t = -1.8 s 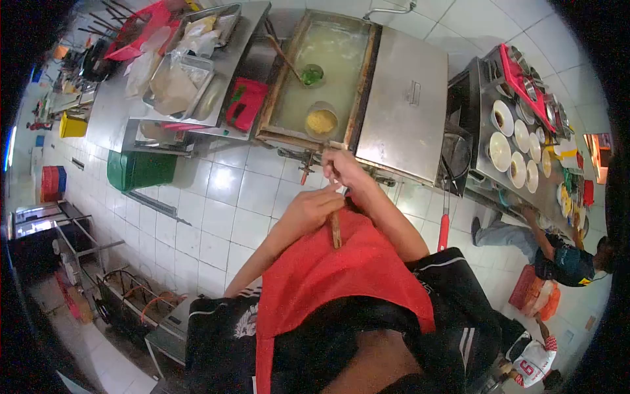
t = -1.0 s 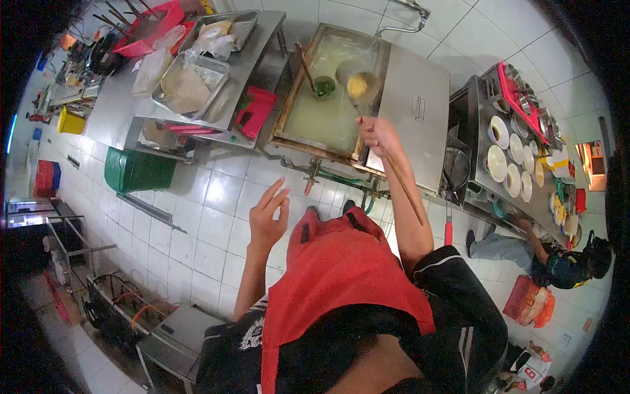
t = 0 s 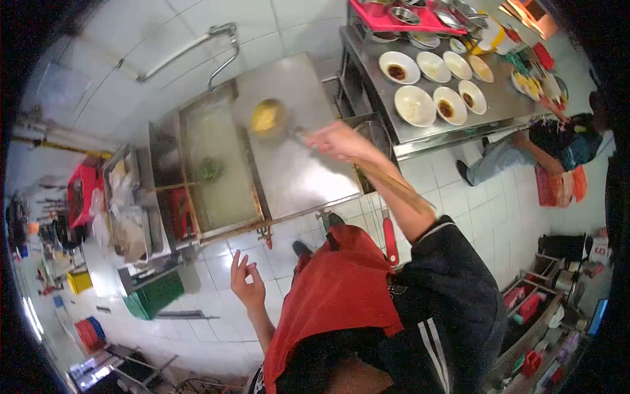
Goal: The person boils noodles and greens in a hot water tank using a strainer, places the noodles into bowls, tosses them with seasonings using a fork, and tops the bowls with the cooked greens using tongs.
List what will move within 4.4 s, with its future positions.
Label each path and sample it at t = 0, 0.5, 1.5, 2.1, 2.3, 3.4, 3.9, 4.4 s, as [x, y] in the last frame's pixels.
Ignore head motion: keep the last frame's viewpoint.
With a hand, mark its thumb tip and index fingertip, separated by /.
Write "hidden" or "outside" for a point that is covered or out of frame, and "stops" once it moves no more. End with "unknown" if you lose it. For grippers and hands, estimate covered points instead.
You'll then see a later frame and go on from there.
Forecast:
long-handled noodle strainer basket: [269, 118] [415, 53] [43, 207] [61, 248] [62, 243] hidden hidden hidden
wooden-handled greens strainer basket: [208, 169] [208, 169] [208, 169] [208, 169] [208, 169] [241, 196] [232, 194] [158, 153]
portion of yellow noodles: [264, 118] [319, 94] [398, 71] stops
portion of leafy greens: [209, 171] [209, 171] [209, 171] [209, 171] [209, 171] [243, 200] [231, 201] [158, 162]
left hand: [250, 265]/[246, 257] [255, 250]/[253, 244] [186, 296]/[184, 292] [224, 351]/[226, 350] [272, 339]/[272, 338] [296, 339]/[298, 336] [347, 357]/[348, 353] [393, 317]/[393, 312]
right hand: [316, 139]/[312, 147] [398, 87]/[401, 89] [89, 213]/[95, 209] [64, 246]/[64, 248] [84, 223]/[86, 220] [266, 212]/[270, 213] [247, 209]/[251, 218] [216, 160]/[221, 169]

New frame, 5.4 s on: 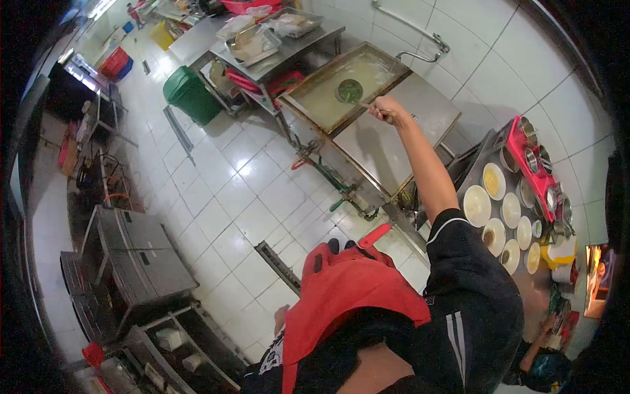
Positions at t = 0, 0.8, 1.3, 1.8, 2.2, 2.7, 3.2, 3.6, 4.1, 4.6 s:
wooden-handled greens strainer basket: [349, 92] [353, 93] [377, 89] [547, 226] [554, 225] [561, 224] [554, 229] [564, 228] [585, 223] [593, 207]
portion of leafy greens: [349, 94] [351, 95] [384, 95] [556, 231] [565, 229] [573, 228] stops
left hand: [292, 308]/[289, 305] [276, 287]/[278, 286] [283, 268]/[284, 269] [371, 285]/[373, 278] [414, 270]/[410, 270] [445, 271]/[439, 274] [560, 250]/[559, 245] [582, 244]/[579, 247] [604, 227]/[604, 232] [608, 226]/[607, 232]
right hand: [372, 104]/[370, 108] [377, 100]/[373, 104] [431, 127]/[425, 130] [565, 275]/[561, 279] [564, 253]/[560, 255] [554, 247]/[554, 247] [561, 244]/[560, 246] [576, 251]/[573, 249] [568, 236]/[570, 235] [572, 241]/[572, 244]

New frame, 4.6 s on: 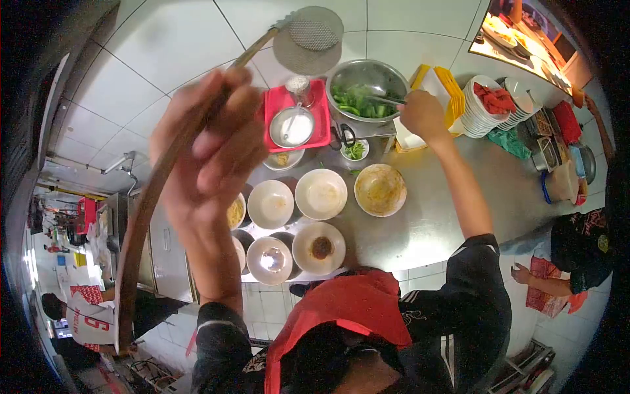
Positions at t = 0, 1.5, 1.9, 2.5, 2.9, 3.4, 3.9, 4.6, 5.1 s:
wooden-handled greens strainer basket: [309, 41] [206, 131] [174, 175] [144, 219] [150, 211] [144, 225] [133, 267] [127, 369] [149, 376]
metal tongs: [387, 99] hidden [366, 147] [350, 169] [328, 165] [364, 150] [371, 103] hidden hidden
left hand: [209, 69]/[222, 84] [137, 320]/[142, 289] [145, 351]/[144, 342] [149, 333]/[147, 325] [147, 333]/[147, 323] [143, 329]/[148, 322] [148, 362]/[150, 353] outside [165, 375]/[166, 377]
right hand: [401, 107]/[410, 108] [373, 159]/[373, 154] [393, 150]/[396, 143] [369, 174]/[374, 170] [341, 169]/[344, 164] [383, 156]/[388, 153] [384, 108]/[392, 101] [304, 181]/[314, 160] [169, 374]/[174, 372]

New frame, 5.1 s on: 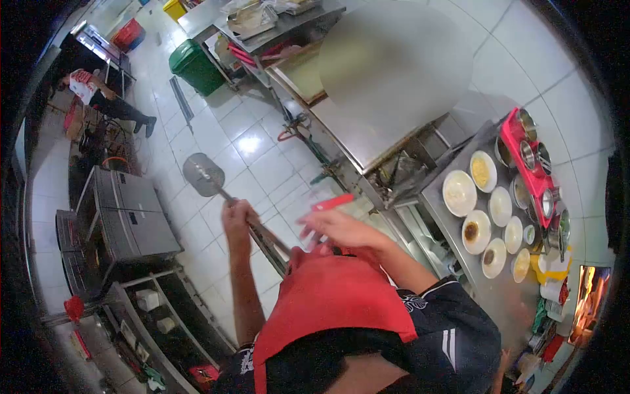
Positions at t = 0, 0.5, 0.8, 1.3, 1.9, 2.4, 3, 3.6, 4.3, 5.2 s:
wooden-handled greens strainer basket: [204, 174] [213, 26] outside hidden hidden hidden hidden hidden hidden hidden
portion of yellow noodles: [480, 172] [480, 172] [480, 172] [480, 172] [480, 172] [480, 172] [480, 170] [483, 170] [507, 188] [530, 240]
white mixing bowl: [483, 171] [483, 171] [483, 171] [483, 171] [483, 171] [483, 171] [483, 171] [480, 173] [506, 189] [532, 239]
metal fork: hidden hidden hidden hidden hidden hidden [499, 185] [509, 180] [532, 198] [545, 258]
left hand: [244, 203]/[242, 206] [221, 129]/[223, 135] [209, 250]/[209, 253] [215, 248]/[219, 249] [286, 241]/[289, 242] [447, 220]/[445, 221] [475, 157]/[467, 159] [479, 155]/[475, 155] [509, 158]/[503, 169] [544, 216]/[536, 224]
right hand: [309, 224]/[300, 224] [250, 51]/[249, 59] outside [189, 167]/[188, 163] [431, 196]/[432, 195] [498, 149]/[498, 151] [510, 188]/[508, 192] [513, 183]/[516, 187] [531, 197]/[532, 203] [546, 258]/[546, 263]

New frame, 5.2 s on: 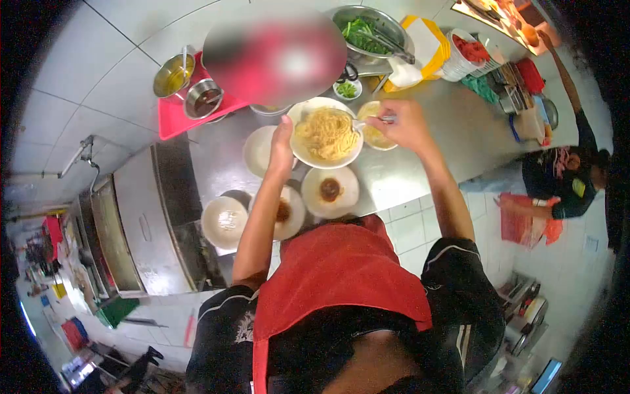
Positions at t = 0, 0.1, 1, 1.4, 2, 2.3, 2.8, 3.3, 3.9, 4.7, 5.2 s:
portion of yellow noodles: [326, 134] [345, 125] [436, 125] [428, 132] [418, 132] [414, 134] [417, 137] [442, 122] [455, 123] [468, 120] [471, 116]
white mixing bowl: [324, 133] [343, 126] [445, 126] [440, 130] [433, 131] [429, 132] [432, 134] [451, 122] [453, 124] [467, 123] [466, 116]
metal fork: [369, 121] [404, 108] [468, 118] [460, 121] [451, 120] [447, 120] [449, 124] [475, 119] [486, 120] [495, 123] [499, 116]
red cloth: [471, 48] [471, 48] [473, 50] [455, 45] [498, 54] [473, 113] [471, 103] [462, 46] stops
white serving bowl: [468, 49] [468, 49] [468, 49] [472, 50] [494, 53] [484, 107] [474, 120] stops
left hand: [283, 114]/[303, 117] [309, 108]/[323, 111] [432, 115]/[426, 113] [424, 123]/[415, 118] [417, 126]/[407, 120] [409, 126]/[404, 122] [413, 128]/[406, 123] [439, 112]/[435, 109] [443, 108]/[432, 111] [460, 105]/[453, 110] [464, 98]/[454, 103]
right hand: [370, 121]/[382, 120] [409, 109]/[421, 107] [482, 61]/[483, 61] [464, 66]/[465, 51] [499, 59]/[498, 50] [483, 119]/[483, 113] [482, 102]/[484, 97] [476, 125]/[475, 117] [496, 121]/[496, 119] [496, 123]/[497, 123] [501, 117]/[502, 116]

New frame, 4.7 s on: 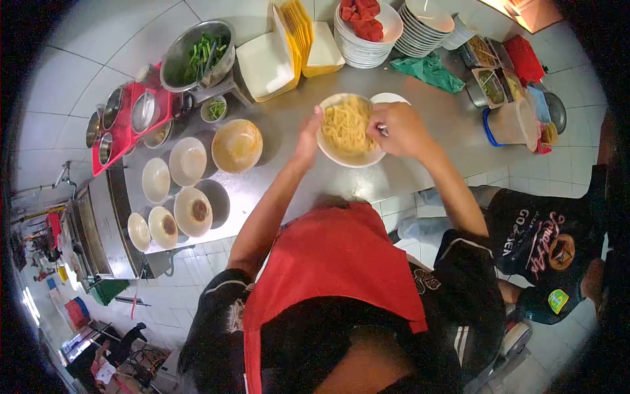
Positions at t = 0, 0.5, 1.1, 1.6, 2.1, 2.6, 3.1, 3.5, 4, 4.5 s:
portion of yellow noodles: [348, 127] [359, 120] [387, 105] [392, 117] stops
white mixing bowl: [350, 130] [355, 117] [379, 90] [394, 79] [403, 84] [403, 86] [354, 89] [169, 176] [106, 204] [133, 189]
metal fork: [380, 130] [402, 114] [407, 110] [411, 107] [415, 107] [406, 124] [408, 123] [323, 134] [120, 168] hidden
left hand: [314, 110]/[328, 114] [324, 97]/[333, 102] [374, 77]/[365, 73] [392, 84]/[391, 64] [394, 94]/[398, 67] [392, 96]/[393, 65] [340, 93]/[330, 68] [170, 187]/[163, 180] [104, 205]/[108, 204] [128, 192]/[133, 191]
right hand: [381, 130]/[385, 129] [405, 116]/[408, 115] [431, 107]/[431, 107] [414, 106]/[416, 107] [420, 108]/[421, 109] [420, 127]/[422, 126] [424, 128]/[429, 127] [335, 143]/[333, 138] [122, 175]/[125, 168] [142, 195]/[141, 183]

